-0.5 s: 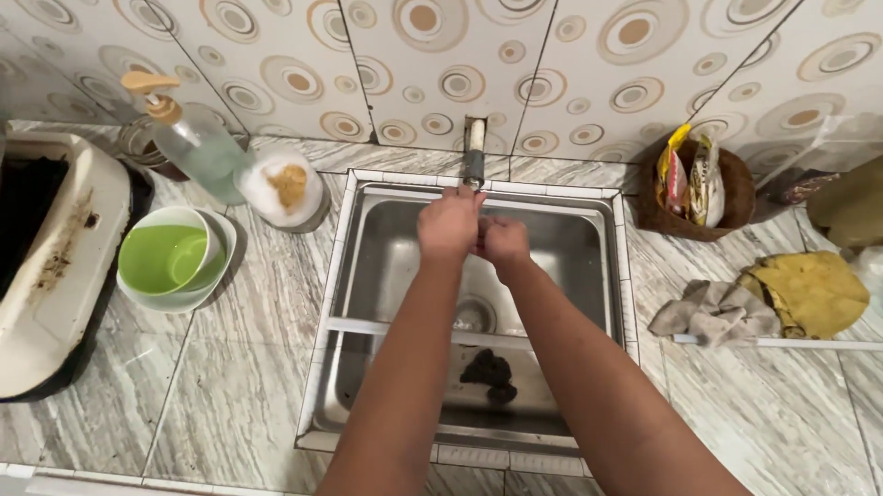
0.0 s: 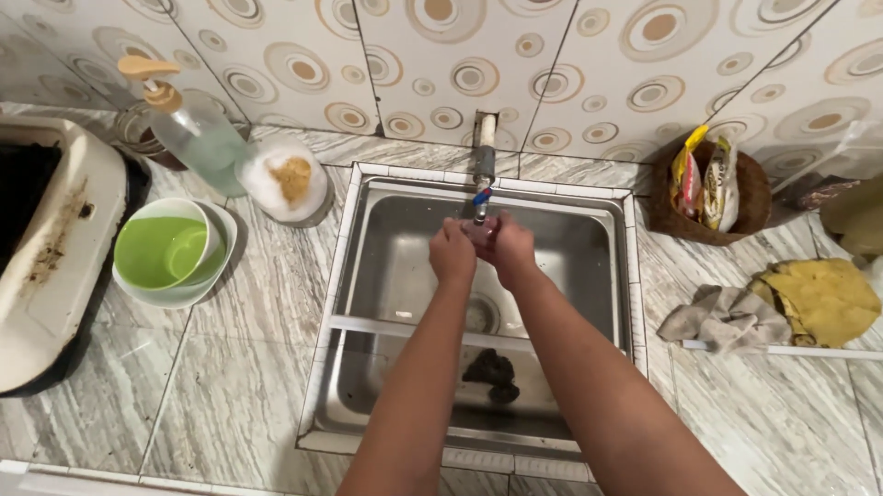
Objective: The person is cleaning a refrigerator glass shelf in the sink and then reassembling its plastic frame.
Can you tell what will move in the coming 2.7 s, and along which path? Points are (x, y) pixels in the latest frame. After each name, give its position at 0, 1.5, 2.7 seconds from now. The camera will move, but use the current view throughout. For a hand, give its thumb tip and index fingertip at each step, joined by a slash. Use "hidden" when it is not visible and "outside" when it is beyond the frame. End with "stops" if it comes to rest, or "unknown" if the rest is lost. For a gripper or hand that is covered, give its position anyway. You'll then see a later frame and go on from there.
left hand: (446, 218)/(463, 224) (466, 259)/(461, 228) (500, 307)/(495, 286)
right hand: (506, 210)/(485, 222) (469, 262)/(478, 231) (513, 300)/(540, 267)

